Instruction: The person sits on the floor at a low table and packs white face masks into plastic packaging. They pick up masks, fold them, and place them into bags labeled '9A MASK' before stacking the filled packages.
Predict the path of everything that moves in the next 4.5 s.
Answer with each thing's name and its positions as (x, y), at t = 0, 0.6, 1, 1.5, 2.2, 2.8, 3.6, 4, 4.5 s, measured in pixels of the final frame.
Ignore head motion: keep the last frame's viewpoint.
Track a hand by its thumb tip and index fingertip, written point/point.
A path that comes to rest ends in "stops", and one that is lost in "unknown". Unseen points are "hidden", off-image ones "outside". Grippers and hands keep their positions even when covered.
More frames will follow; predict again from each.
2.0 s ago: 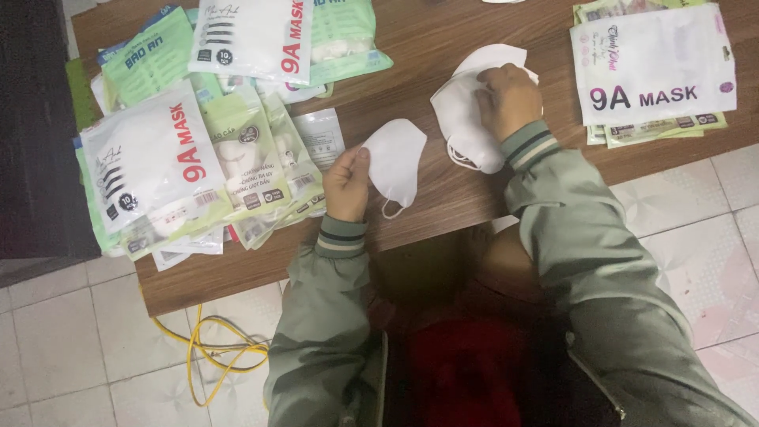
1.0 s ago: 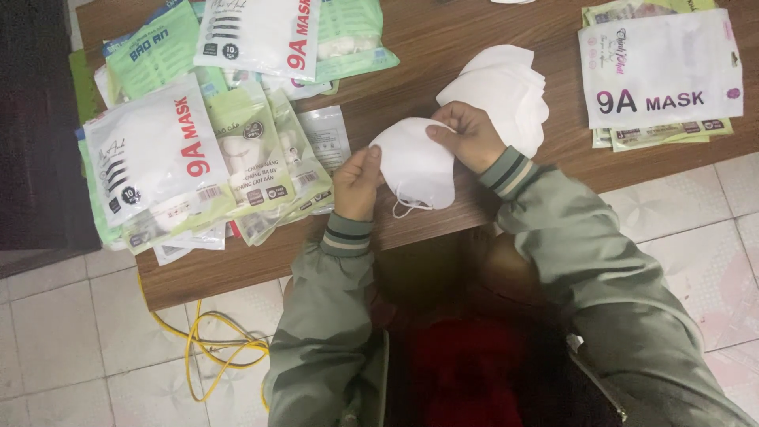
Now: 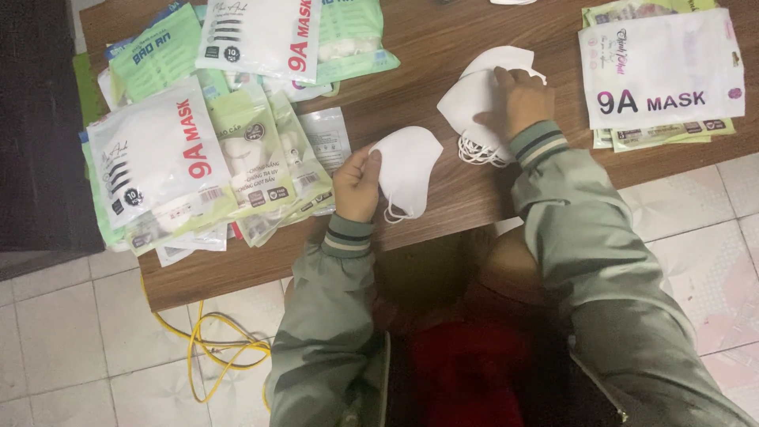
white face mask: (471, 111) (474, 114) (473, 117) (473, 118) (469, 120) (438, 152) (416, 171) stops
left hand: (376, 155)/(381, 144) (377, 154)/(383, 145) (377, 155)/(383, 145) (378, 154)/(384, 146) (375, 152)/(381, 144) (377, 153)/(382, 144) (369, 150)/(382, 145) (367, 151)/(380, 144) (401, 160)/(400, 139)
right hand: (475, 119)/(499, 72) (478, 125)/(505, 89) (478, 129)/(508, 87) (479, 132)/(503, 94) (481, 114)/(481, 100) (445, 117)/(447, 117) (429, 127)/(432, 128) (424, 133)/(426, 135) (425, 130)/(427, 134)

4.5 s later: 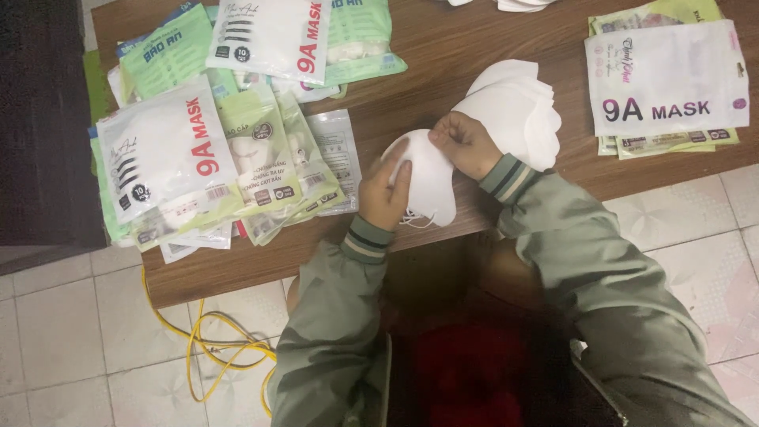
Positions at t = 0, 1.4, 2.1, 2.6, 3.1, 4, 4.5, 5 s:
white face mask: (508, 120) (478, 129) (435, 178) hidden hidden hidden hidden hidden
white face mask: hidden hidden (489, 121) (489, 121) (489, 121) (473, 124) (473, 120) (466, 134)
left hand: (408, 162)/(406, 142) (411, 169)/(413, 156) (409, 166)/(411, 173) (402, 158)/(410, 164) stops
right hand: (431, 133)/(433, 137) (492, 100)/(494, 85) (437, 130)/(437, 127) (474, 119)/(484, 90) (481, 128)/(507, 79) (476, 133)/(498, 83) (481, 118)/(485, 101) (470, 102)/(487, 95)

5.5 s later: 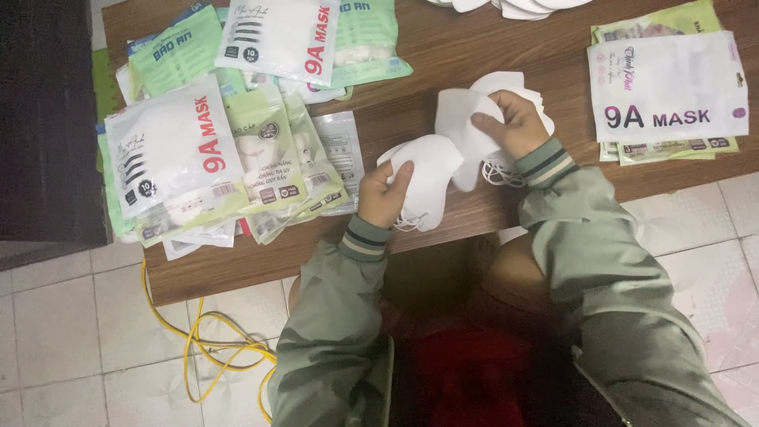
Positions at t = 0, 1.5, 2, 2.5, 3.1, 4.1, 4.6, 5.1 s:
white face mask: (467, 130) (437, 183) (425, 178) (424, 171) hidden hidden hidden hidden
left hand: (411, 160)/(414, 160) (408, 159)/(417, 159) (387, 150)/(398, 149) (384, 148)/(393, 146) (393, 151)/(398, 147) stops
right hand: (472, 113)/(477, 110) (437, 155)/(440, 150) (439, 177)/(435, 156) (439, 157)/(434, 132) (443, 158)/(437, 140) (441, 149)/(439, 138) (467, 122)/(469, 104) (479, 132)/(485, 92)

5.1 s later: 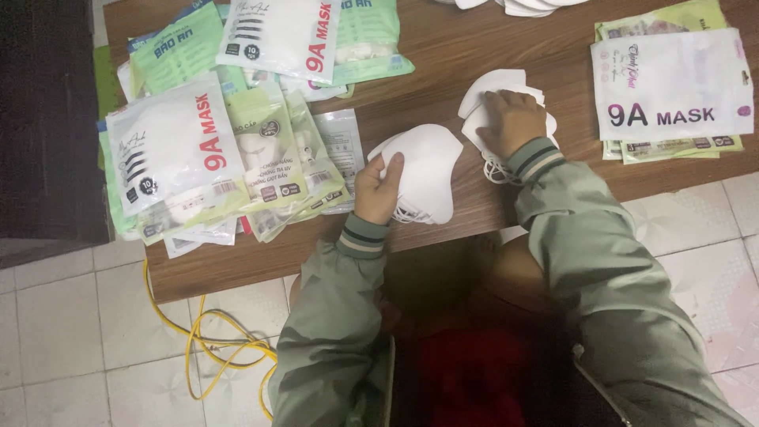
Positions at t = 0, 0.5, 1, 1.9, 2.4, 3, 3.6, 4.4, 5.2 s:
stack of white masks: (423, 171) (423, 171) (422, 170) (420, 167) (415, 164) (410, 162) (409, 166) (421, 174) (421, 170)
white face mask: (483, 128) (485, 126) (485, 127) (486, 141) (474, 136) (484, 107) (446, 182) (437, 182) (424, 171)
left hand: (398, 151)/(404, 146) (399, 152)/(405, 147) (400, 149)/(405, 145) (394, 149)/(398, 145) (392, 152)/(398, 144) (388, 151)/(393, 141) (400, 152)/(405, 147) (414, 157)/(422, 157) (397, 148)/(404, 146)
right hand: (481, 131)/(487, 91) (483, 129)/(504, 85) (488, 116)/(496, 105) (486, 96)/(486, 100) (492, 100)/(482, 91) (490, 103)/(490, 93) (461, 144)/(457, 136) (446, 143)/(444, 141) (482, 114)/(482, 105)

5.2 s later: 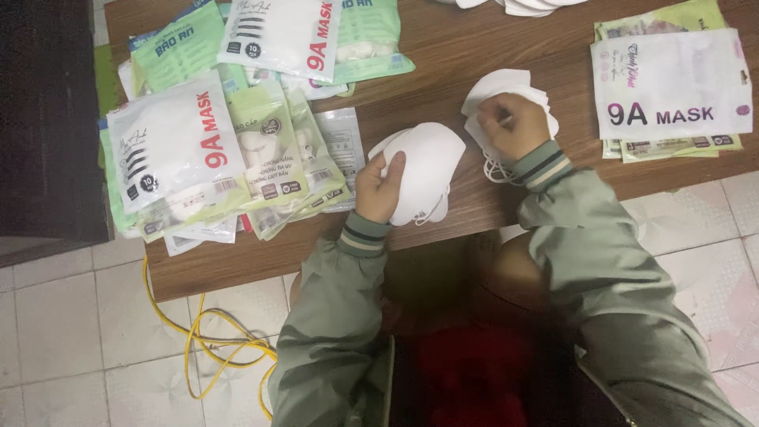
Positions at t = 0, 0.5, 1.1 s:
right hand: (483, 115)/(482, 106) (486, 139)/(499, 93) (488, 135)/(513, 79)

